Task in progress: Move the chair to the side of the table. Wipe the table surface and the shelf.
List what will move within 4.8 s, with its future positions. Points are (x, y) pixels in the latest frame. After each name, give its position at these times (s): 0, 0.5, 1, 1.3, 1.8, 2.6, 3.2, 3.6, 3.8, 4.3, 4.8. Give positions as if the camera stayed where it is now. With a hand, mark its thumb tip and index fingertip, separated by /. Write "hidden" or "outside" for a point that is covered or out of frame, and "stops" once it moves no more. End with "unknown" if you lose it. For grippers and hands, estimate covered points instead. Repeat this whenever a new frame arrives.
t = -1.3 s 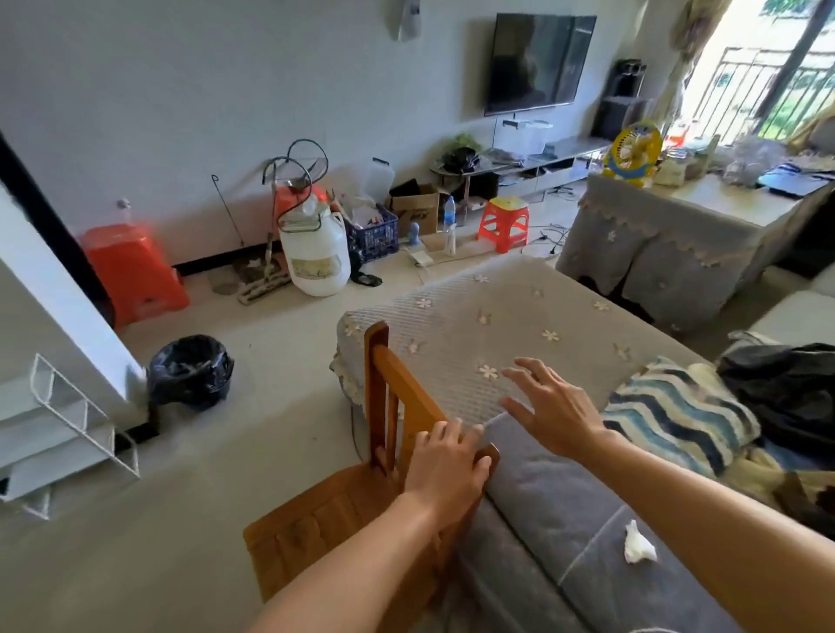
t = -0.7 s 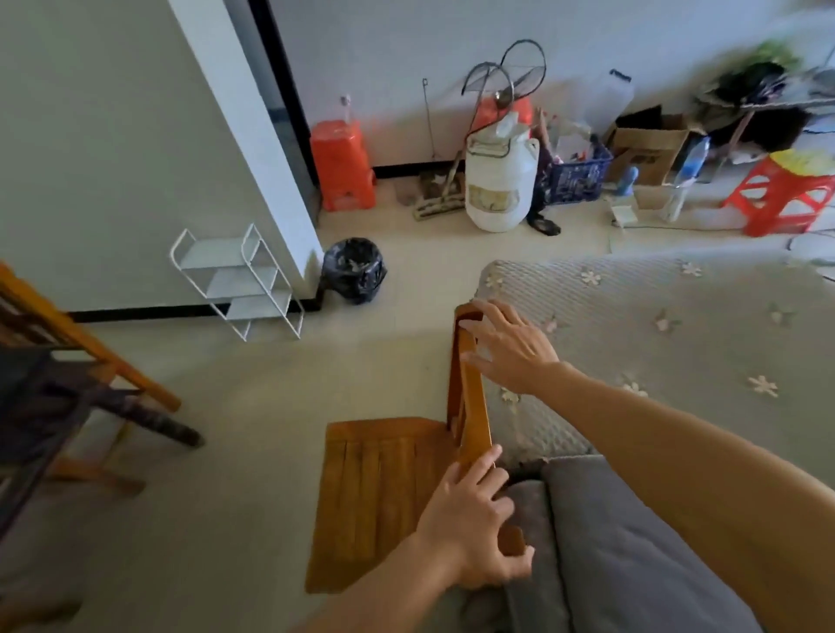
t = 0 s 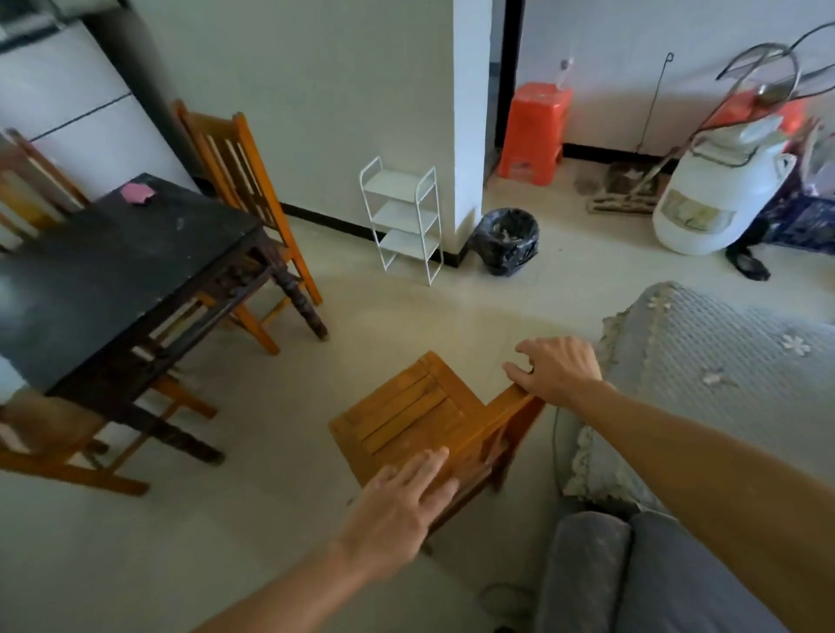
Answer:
wooden slat-back chair: (441, 431) (405, 431) (324, 428) (288, 404) (245, 373) (239, 356) (239, 355) (244, 328) (244, 328) hidden hidden
left hand: (420, 516)/(449, 480) (352, 465)/(337, 449) (212, 480)/(207, 469) (155, 426)/(162, 425) (122, 352)/(118, 371) (133, 291)/(122, 314) (137, 271)/(134, 293) (175, 195)/(172, 206) (186, 182)/(179, 189) (153, 202)/(143, 209) (146, 226)/(130, 233)
right hand: (502, 358)/(519, 343) (424, 347)/(445, 340) (256, 352)/(294, 351) (209, 325)/(246, 319) (161, 270)/(195, 267) (179, 244)/(209, 246) (180, 228)/(203, 234) (230, 173)/(232, 174) (231, 152)/(231, 151) (182, 168)/(175, 165) (141, 191)/(126, 185)

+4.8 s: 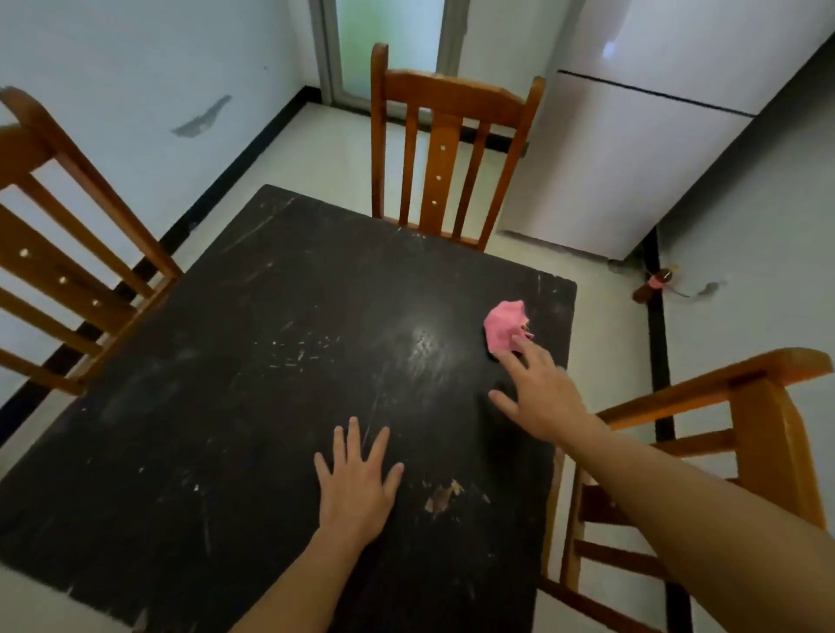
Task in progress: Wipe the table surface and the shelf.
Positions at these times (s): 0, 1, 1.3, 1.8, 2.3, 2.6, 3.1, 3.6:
pink cloth: (506, 326) (491, 401) (564, 558) outside outside outside outside outside
left hand: (399, 457)/(382, 419) (405, 457)/(382, 420) (421, 536)/(413, 495) outside outside outside outside outside
right hand: (488, 390)/(494, 345) (486, 415)/(484, 399) (555, 574)/(548, 555) outside outside outside outside outside

